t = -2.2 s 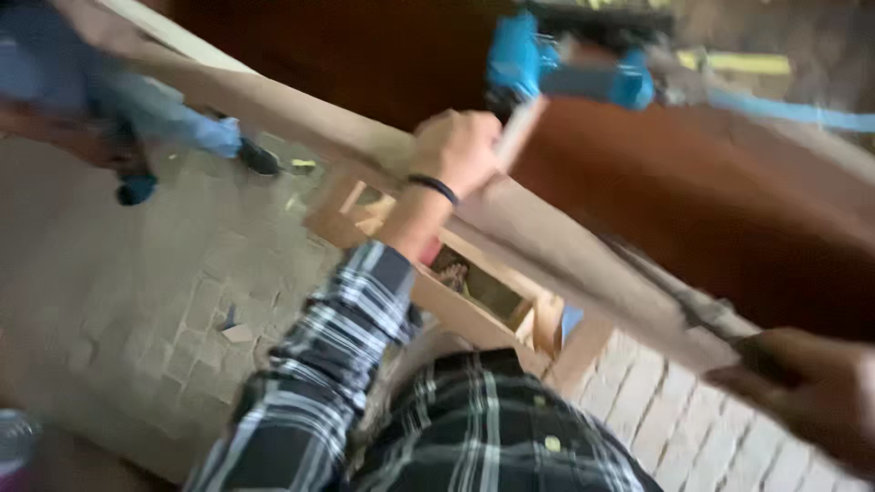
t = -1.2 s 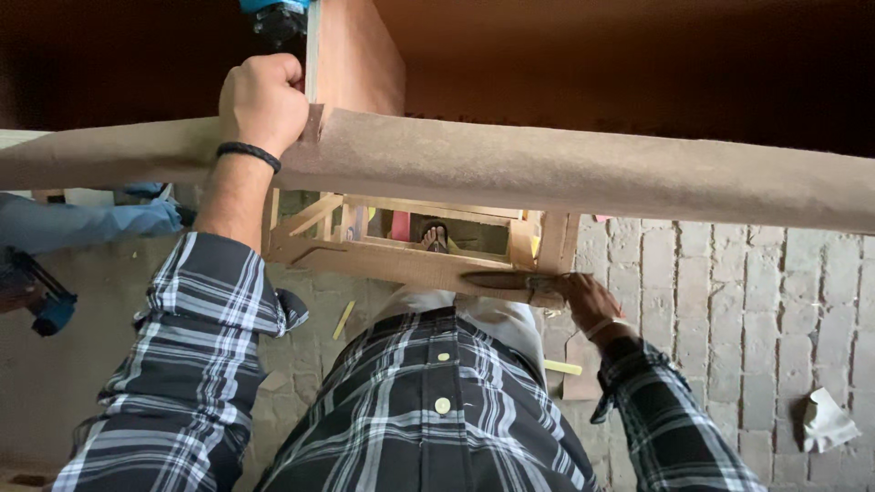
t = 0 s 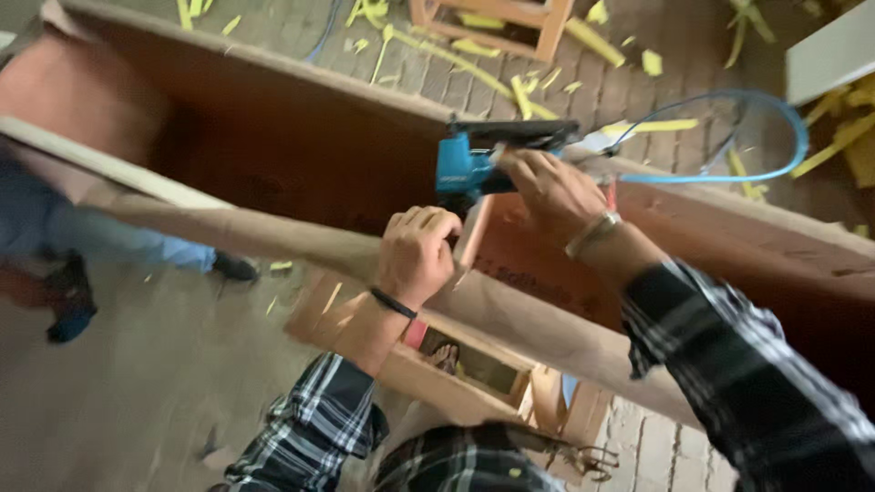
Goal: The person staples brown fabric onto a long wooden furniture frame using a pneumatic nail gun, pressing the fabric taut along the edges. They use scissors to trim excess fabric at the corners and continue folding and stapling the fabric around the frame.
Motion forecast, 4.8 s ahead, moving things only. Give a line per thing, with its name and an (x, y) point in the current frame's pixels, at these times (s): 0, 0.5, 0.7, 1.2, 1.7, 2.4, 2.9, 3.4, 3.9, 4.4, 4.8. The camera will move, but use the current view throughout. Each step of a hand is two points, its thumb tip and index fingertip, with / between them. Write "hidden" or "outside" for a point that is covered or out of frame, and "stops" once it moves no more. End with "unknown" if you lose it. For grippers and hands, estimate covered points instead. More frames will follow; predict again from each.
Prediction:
blue pneumatic staple gun: (503, 161) (518, 222) (596, 293) (567, 287) (535, 268) (813, 451) outside (851, 433) outside outside outside
brass-handled scissors: (563, 451) (563, 451) (563, 451) (563, 451) (563, 451) (563, 451) (563, 451) (562, 449) (567, 451) outside outside
brown upholstery fabric: (472, 301) (444, 301) (444, 313) (456, 326) (455, 300) (493, 348) (732, 428) stops
left hand: (442, 242)/(451, 239) (491, 358)/(493, 308) (462, 329)/(471, 299) (441, 321)/(459, 299) (419, 290)/(430, 257) (474, 299)/(478, 272) outside/(631, 485) (552, 454)/(556, 426) (560, 452)/(566, 427) outside outside
right hand: (505, 215)/(501, 158) (556, 259)/(552, 234) (580, 301)/(587, 300) (552, 290)/(544, 315) (526, 281)/(506, 301) (782, 463)/(780, 396) (820, 437)/(847, 395) (792, 419)/(815, 383) outside outside outside

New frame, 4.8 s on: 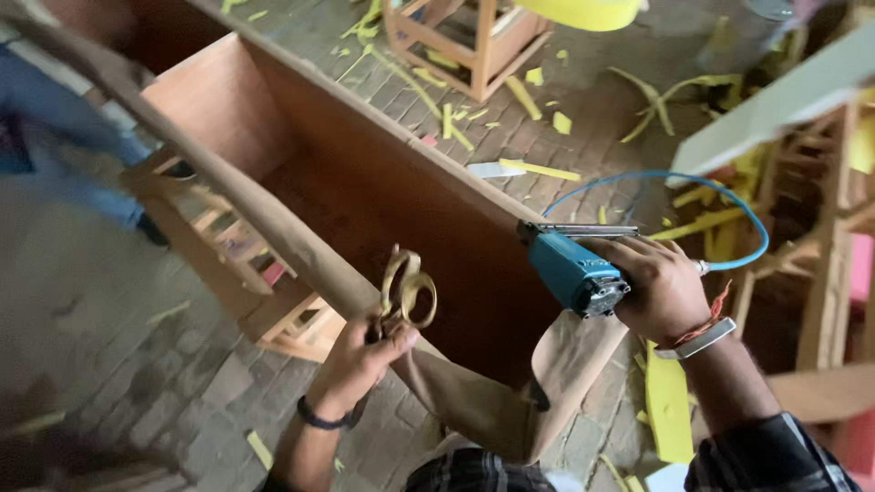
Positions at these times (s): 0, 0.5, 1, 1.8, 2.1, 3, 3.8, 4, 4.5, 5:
blue pneumatic staple gun: (581, 267) (547, 156) (370, 139) (222, 286) (234, 257) (398, 220) stops
brass-handled scissors: (394, 307) (412, 270) (386, 320) (442, 308) (434, 294) (414, 270) (360, 333) (379, 336) (395, 351) (409, 356)
brown upholstery fabric: (328, 280) (328, 280) (328, 280) (328, 280) (328, 280) (328, 280) (452, 463) (454, 474) stops
left hand: (410, 334)/(402, 336) (445, 271)/(442, 280) (417, 296)/(417, 302) (435, 270)/(439, 277) (426, 253)/(424, 265) (449, 282)/(432, 297) (514, 346)/(505, 352) (505, 357)/(508, 377) (512, 384)/(509, 386) (521, 390)/(523, 394)
right hand: (603, 288)/(581, 242) (554, 169)/(519, 149) (399, 162)/(362, 153) (269, 302)/(208, 332) (273, 284)/(212, 302) (390, 230)/(405, 256) (339, 272)/(310, 301) (365, 283)/(331, 311) (384, 303)/(362, 337) (394, 310)/(377, 341)

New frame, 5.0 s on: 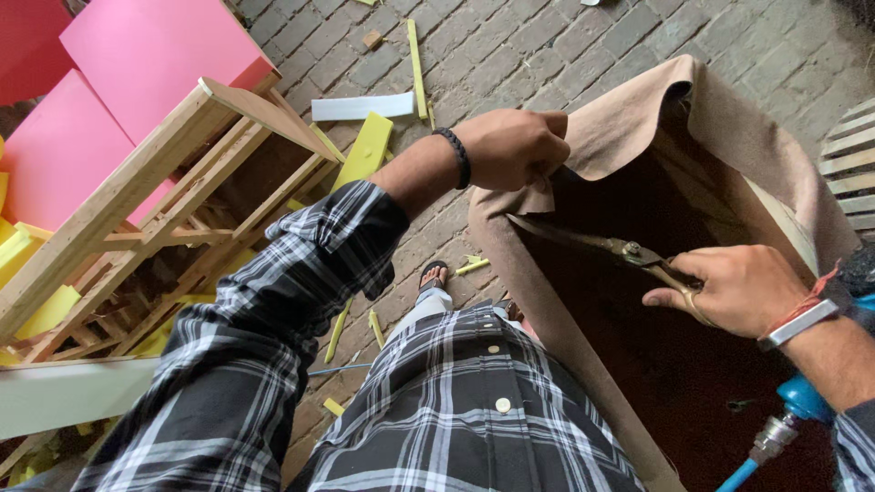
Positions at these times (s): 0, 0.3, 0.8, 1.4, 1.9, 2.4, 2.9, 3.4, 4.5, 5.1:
blue pneumatic staple gun: (850, 328) (850, 328) (850, 328) outside (778, 333) (645, 261) (640, 249) (621, 370) outside (854, 328)
brass-handled scissors: (629, 253) (647, 274) hidden hidden hidden hidden hidden hidden hidden hidden
brown upholstery fabric: (615, 130) (607, 117) (606, 144) (592, 156) (571, 151) (567, 144) (584, 129) (588, 159) (600, 156) (620, 129)
left hand: (537, 173)/(539, 167) (516, 169)/(515, 156) (483, 270)/(532, 253) (483, 271)/(495, 262) (482, 251)/(495, 237) (478, 233)/(500, 232) (447, 200)/(451, 145) (496, 222)/(507, 205) (511, 218)/(519, 187) (515, 204)/(526, 173)
right hand: (647, 303)/(672, 276) (661, 321)/(694, 318) (584, 289)/(605, 302) (802, 343)/outside (703, 352)/(714, 367) (591, 257)/(565, 266) (592, 233)/(580, 250) (586, 415)/(633, 355) (818, 331)/outside (601, 203)/(576, 152)

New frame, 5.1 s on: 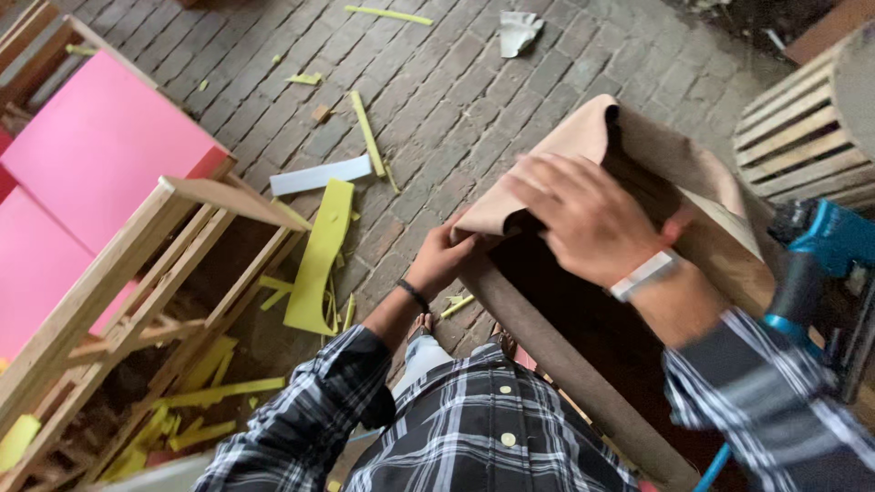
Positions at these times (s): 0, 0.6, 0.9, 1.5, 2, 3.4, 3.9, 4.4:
blue pneumatic staple gun: (818, 280) (818, 280) (818, 280) (818, 280) (818, 280) (651, 320) (537, 270) (525, 283)
brown upholstery fabric: (554, 157) (554, 177) (561, 179) (548, 181) (548, 181) (532, 182) (511, 173) (515, 171)
left hand: (478, 239)/(482, 209) (483, 250)/(507, 214) (488, 269)/(507, 218) (475, 241)/(477, 206) (496, 249)/(475, 223) (480, 252)/(470, 216) (458, 244)/(454, 201) (462, 246)/(459, 207)
right hand: (553, 224)/(520, 183) (549, 232)/(550, 230) (515, 240)/(521, 263) (511, 251)/(505, 254) (492, 248)/(482, 243) (662, 352)/(663, 303) (526, 289)/(530, 268) (518, 301)/(518, 266)

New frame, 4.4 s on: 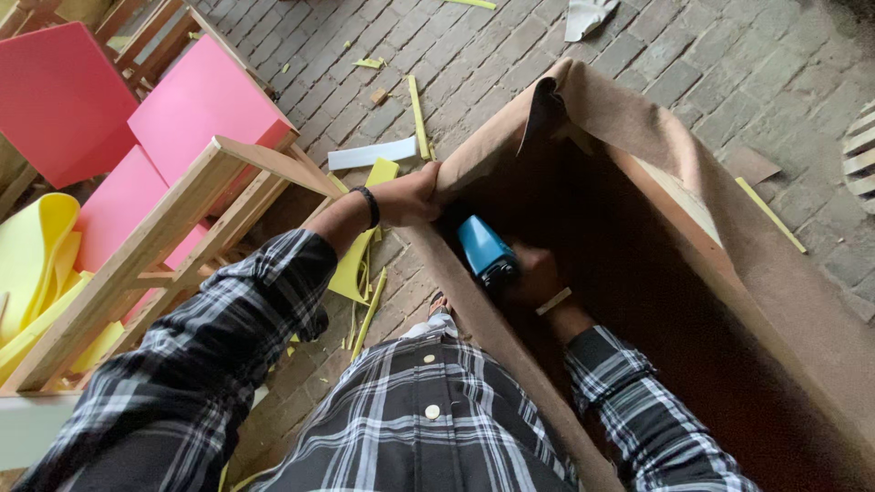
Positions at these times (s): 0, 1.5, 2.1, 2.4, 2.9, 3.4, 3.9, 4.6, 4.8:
blue pneumatic staple gun: (488, 254) (858, 338) (758, 259) stops
brown upholstery fabric: (495, 141) (538, 163) (577, 127) (582, 117) (574, 112) (590, 125) (569, 114) (587, 152) (592, 152)
left hand: (436, 213)/(442, 176) (513, 164)/(540, 138) (567, 111)/(598, 99) (569, 119)/(597, 85) (535, 111)/(552, 99) (576, 136)/(586, 128) (528, 108)/(552, 68) (535, 139)/(559, 134) (540, 136)/(560, 132)
right hand: (492, 276)/(494, 241) (810, 367)/outside (606, 99)/(618, 95) (634, 111)/(638, 94) (593, 157)/(580, 138) (587, 184)/(585, 178) (587, 164)/(586, 142) (571, 307)/(572, 304) (570, 324)/(577, 325)

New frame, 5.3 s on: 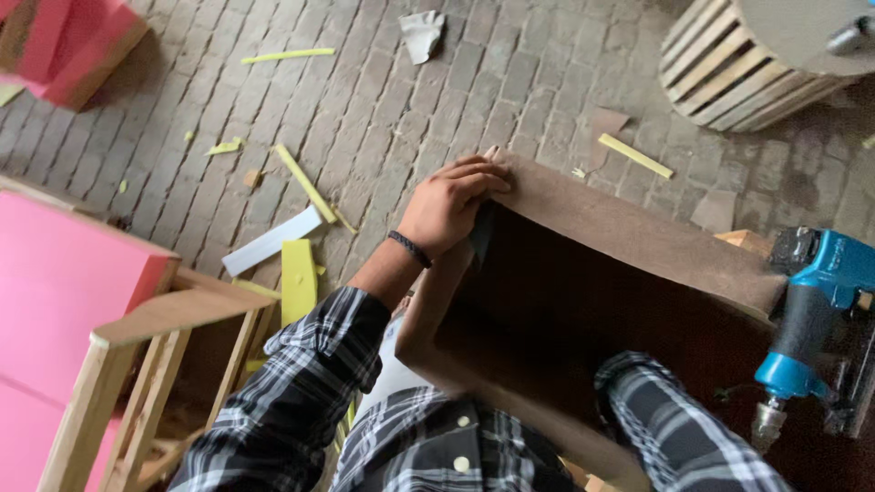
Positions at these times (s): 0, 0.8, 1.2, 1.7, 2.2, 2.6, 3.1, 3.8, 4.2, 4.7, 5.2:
brass-handled scissors: hidden (505, 343) (504, 333) (518, 378) (524, 420) (498, 380) (499, 397) outside outside outside hidden
brown upholstery fabric: (540, 191) (546, 224) (537, 220) (552, 230) (548, 223) (535, 198) (550, 211) (567, 225) stops
left hand: (485, 194)/(505, 186) (482, 223)/(500, 223) (478, 225)/(502, 224) (479, 227)/(497, 227) (487, 225)/(507, 221) (474, 232)/(501, 210) (483, 229)/(503, 214) (700, 441)/(759, 431) outside (750, 491)/(781, 484) (694, 363)/(719, 338)
right hand: (573, 327)/(591, 325) (478, 376)/(472, 413) (462, 363)/(466, 401) (479, 424)/(497, 460) (523, 481)/(561, 468) (546, 445)/(547, 408) (557, 459)/(554, 424) outside outside outside outside

